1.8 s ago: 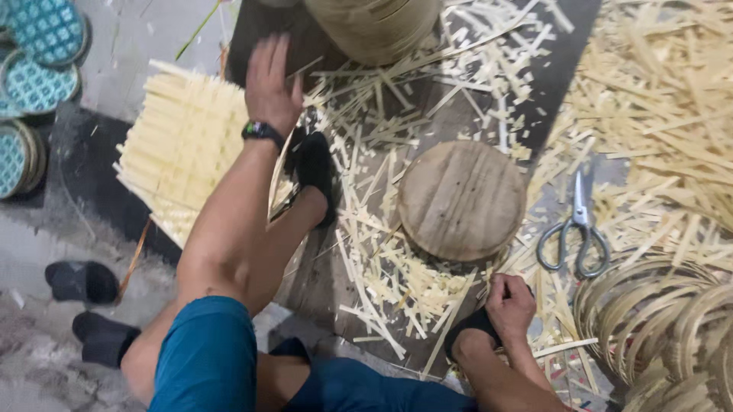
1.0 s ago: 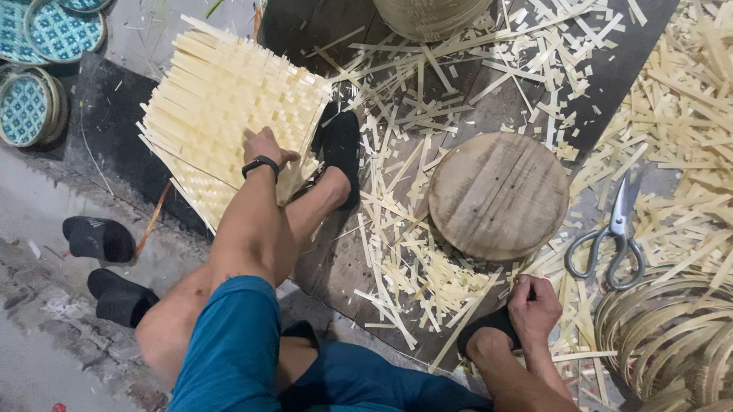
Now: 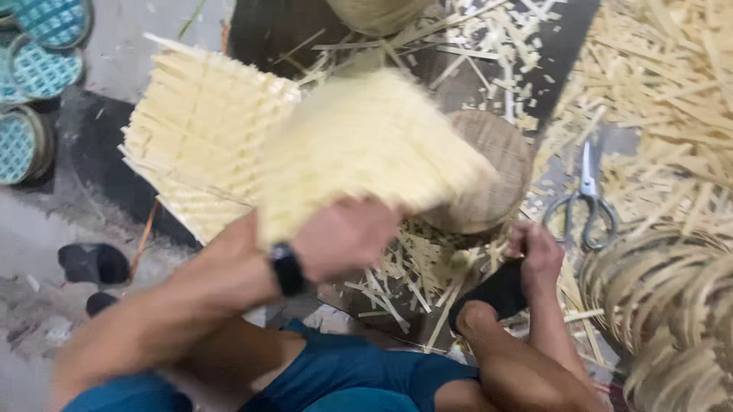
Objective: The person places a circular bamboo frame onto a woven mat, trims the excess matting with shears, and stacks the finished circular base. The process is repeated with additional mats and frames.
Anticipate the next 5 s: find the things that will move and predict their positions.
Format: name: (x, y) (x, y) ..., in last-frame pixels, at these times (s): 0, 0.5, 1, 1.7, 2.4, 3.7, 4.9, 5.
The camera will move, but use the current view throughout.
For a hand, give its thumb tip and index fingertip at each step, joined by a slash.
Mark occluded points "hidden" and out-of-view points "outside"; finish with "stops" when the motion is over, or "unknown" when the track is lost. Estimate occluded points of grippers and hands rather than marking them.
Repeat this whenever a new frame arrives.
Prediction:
woven bamboo mat: (366, 154) (480, 162) (476, 146) (480, 163) stops
circular bamboo frame: hidden hidden hidden outside (607, 148) (497, 143) (491, 161) (492, 163)
left hand: (374, 213)/(385, 199) (403, 163)/(388, 140) (389, 142)/(382, 145) (374, 134)/(352, 120) (461, 95)/(497, 99) (421, 135)/(420, 122) (418, 153)/(413, 145) (419, 155)/(414, 146)
right hand: (533, 227)/(518, 227) (520, 203)/(527, 201) (603, 231)/(632, 224) outside (628, 283)/(650, 267) (584, 173)/(592, 166) (552, 181)/(558, 180) (552, 183)/(559, 183)

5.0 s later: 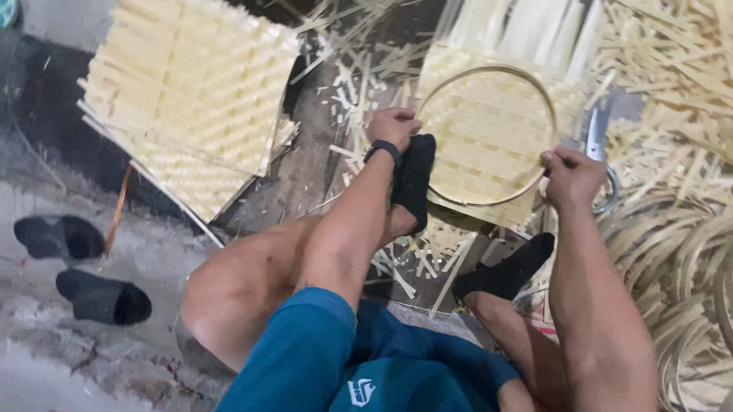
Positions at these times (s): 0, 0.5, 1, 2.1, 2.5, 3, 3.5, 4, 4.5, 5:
woven bamboo mat: (490, 129) (490, 129) (504, 121) (462, 149) (459, 157) (461, 157) (461, 119) (461, 160) (511, 113) (492, 161)
circular bamboo frame: (486, 135) (480, 148) (485, 140) (456, 155) (456, 161) (466, 161) (460, 120) (461, 160) (506, 128) (493, 159)
left hand: (417, 124)/(411, 114) (430, 105)/(427, 91) (495, 60)/(494, 61) (480, 80)/(458, 88) (469, 81)/(460, 76) (424, 108)/(418, 120) (390, 104)/(384, 109) (408, 132)/(403, 134) (405, 98)/(424, 101) (449, 137)/(436, 129)
right hand: (546, 155)/(553, 155) (477, 184)/(504, 153) (427, 183)/(441, 147) (524, 98)/(514, 119) (500, 77)/(497, 94) (460, 73)/(482, 97) (636, 111)/(648, 104) (528, 205)/(540, 191) (652, 155)/(612, 150) (534, 179)/(585, 147)

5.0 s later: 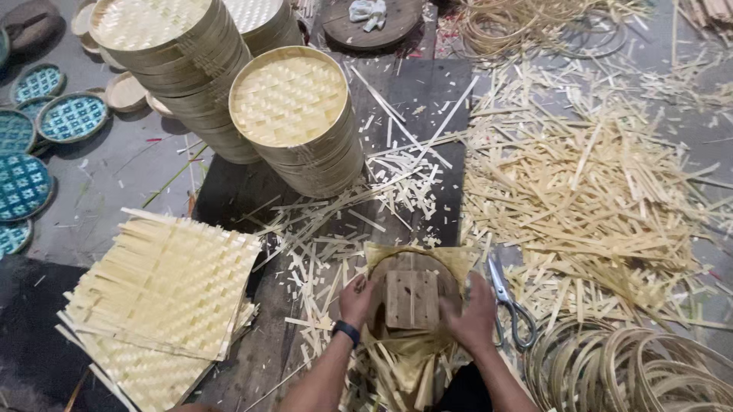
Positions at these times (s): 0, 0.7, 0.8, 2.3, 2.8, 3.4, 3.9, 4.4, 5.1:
woven bamboo mat: (415, 300) (411, 302) (410, 296) (406, 290) (404, 294) (404, 294) (401, 298) (399, 301) (393, 312)
circular bamboo frame: (415, 298) (411, 302) (410, 296) (403, 292) (404, 296) (403, 296) (401, 299) (399, 303) (396, 315)
round wooden mold: (412, 298) (410, 300) (410, 292) (407, 286) (408, 289) (407, 289) (406, 292) (404, 297) (402, 308)
metal shears: (504, 300) (504, 300) (504, 300) (458, 339) (464, 337) (472, 318) (458, 305) (452, 295) (469, 308)
left hand: (371, 282)/(363, 277) (362, 286)/(354, 277) (357, 261)/(348, 246) (427, 308)/(393, 257) (424, 318)/(400, 259) (423, 321)/(399, 261) (419, 326)/(400, 262) (410, 335)/(406, 270) (386, 324)/(421, 288)
right hand: (438, 306)/(467, 278) (397, 340)/(393, 276) (398, 338)/(400, 274) (451, 344)/(467, 355) (462, 335)/(472, 341) (473, 331)/(489, 322) (461, 318)/(486, 320) (460, 307)/(479, 299) (476, 324)/(495, 313)

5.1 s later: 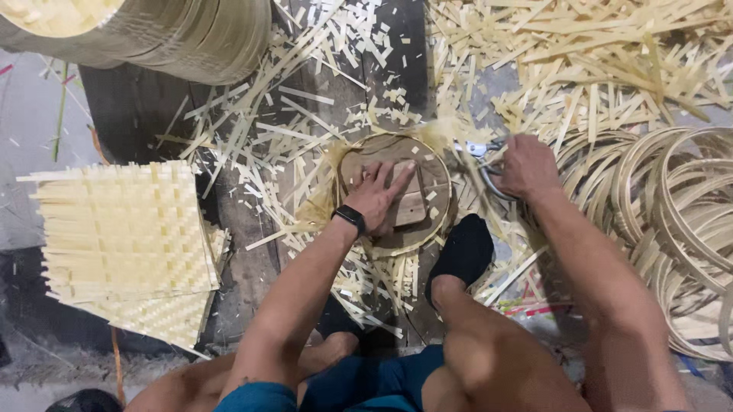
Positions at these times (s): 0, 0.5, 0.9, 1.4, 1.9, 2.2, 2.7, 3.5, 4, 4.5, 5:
woven bamboo mat: (389, 190) (392, 193) (392, 200) (384, 195) (388, 198) (387, 197) (382, 199) stops
circular bamboo frame: (394, 192) (395, 195) (394, 201) (386, 196) (390, 199) (389, 198) (382, 199) stops
round wooden mold: (394, 192) (394, 195) (392, 202) (388, 197) (390, 201) (389, 201) (382, 201) (380, 203) (382, 202) (380, 206) (379, 208)
metal shears: (479, 152) (483, 164) (446, 153) (442, 152) (449, 158) (437, 151) (448, 166) (430, 154) (433, 159) (439, 160) (475, 140)
left hand: (383, 213)/(410, 164) (381, 220)/(409, 166) (381, 239)/(414, 177) (416, 227)/(359, 168) (392, 238)/(381, 163) (379, 214)/(399, 166) (410, 232)/(353, 177) (381, 257)/(383, 178) (413, 230)/(358, 169) (384, 246)/(384, 171) (381, 255)/(393, 175)
right hand: (489, 174)/(512, 152) (485, 187)/(516, 159) (466, 177)/(480, 153) (465, 171)/(477, 155) (455, 176)/(481, 162) (457, 167)/(469, 148) (465, 161)/(468, 156) (462, 158)/(469, 165) (466, 160)/(470, 151) (470, 177)/(475, 155) (483, 158)/(490, 150)

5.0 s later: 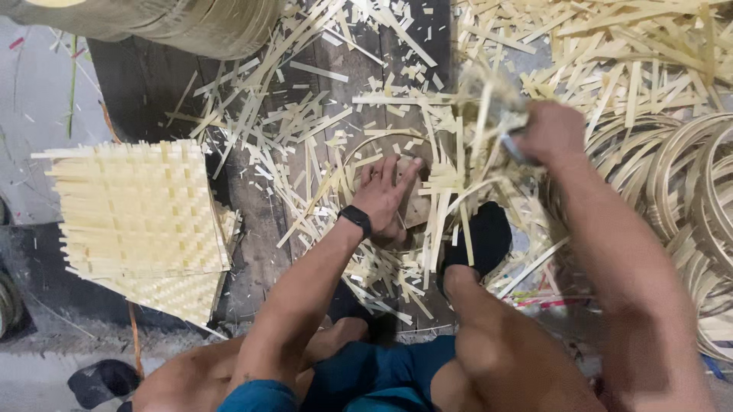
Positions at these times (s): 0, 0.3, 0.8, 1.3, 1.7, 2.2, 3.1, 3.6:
woven bamboo mat: (399, 187) (398, 172) (413, 181) (415, 181) (413, 180) (417, 183) (423, 156) (398, 137)
circular bamboo frame: (399, 187) (398, 172) (413, 181) (415, 181) (413, 180) (417, 183) (423, 156) (400, 139)
round wooden mold: (399, 191) (398, 174) (409, 184) (412, 185) (410, 183) (413, 182) (422, 157) (435, 146)
metal shears: (506, 120) (571, 98) (570, 99) (564, 109) stops
left hand: (399, 240)/(414, 157) (412, 186)/(366, 127) (402, 134)/(395, 117) (413, 134)/(406, 115) (354, 161)/(351, 163) (354, 169)/(355, 168) (387, 201)/(390, 201) (373, 179)/(366, 149)
right hand: (514, 140)/(523, 131) (547, 125)/(597, 115) (518, 100)/(522, 94) (467, 156)/(474, 151) (586, 94)/(555, 86) (477, 183)/(475, 180) (464, 195)/(479, 175) (399, 166)/(458, 110)

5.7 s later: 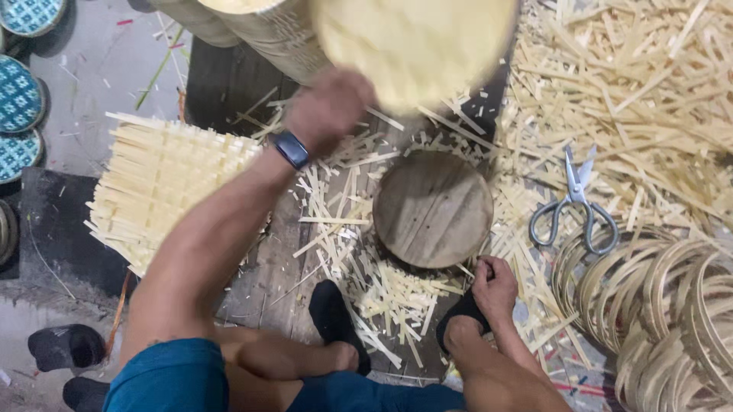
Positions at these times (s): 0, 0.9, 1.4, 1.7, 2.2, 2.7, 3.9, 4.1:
woven bamboo mat: (412, 29) outside hidden hidden hidden hidden hidden hidden
circular bamboo frame: (412, 29) outside hidden hidden hidden hidden hidden hidden
woven bamboo mat: (172, 183) (172, 183) (172, 183) (169, 175) (199, 134) (418, 184) (432, 174) (433, 177)
woven bamboo mat: hidden hidden hidden hidden (267, 167) (234, 172) stops
left hand: (342, 97)/(363, 83) (248, 11)/outside (259, 195)/(213, 179) (232, 191)/(225, 193) (245, 155)/(247, 147) (412, 273)/(432, 254) (377, 182)/(349, 167) (366, 176)/(332, 160)
right hand: (481, 262)/(483, 260) (484, 261)/(486, 257) (549, 247)/(575, 245) (553, 234)/(587, 226) (519, 224)/(524, 217) (504, 219)/(505, 215) outside outside

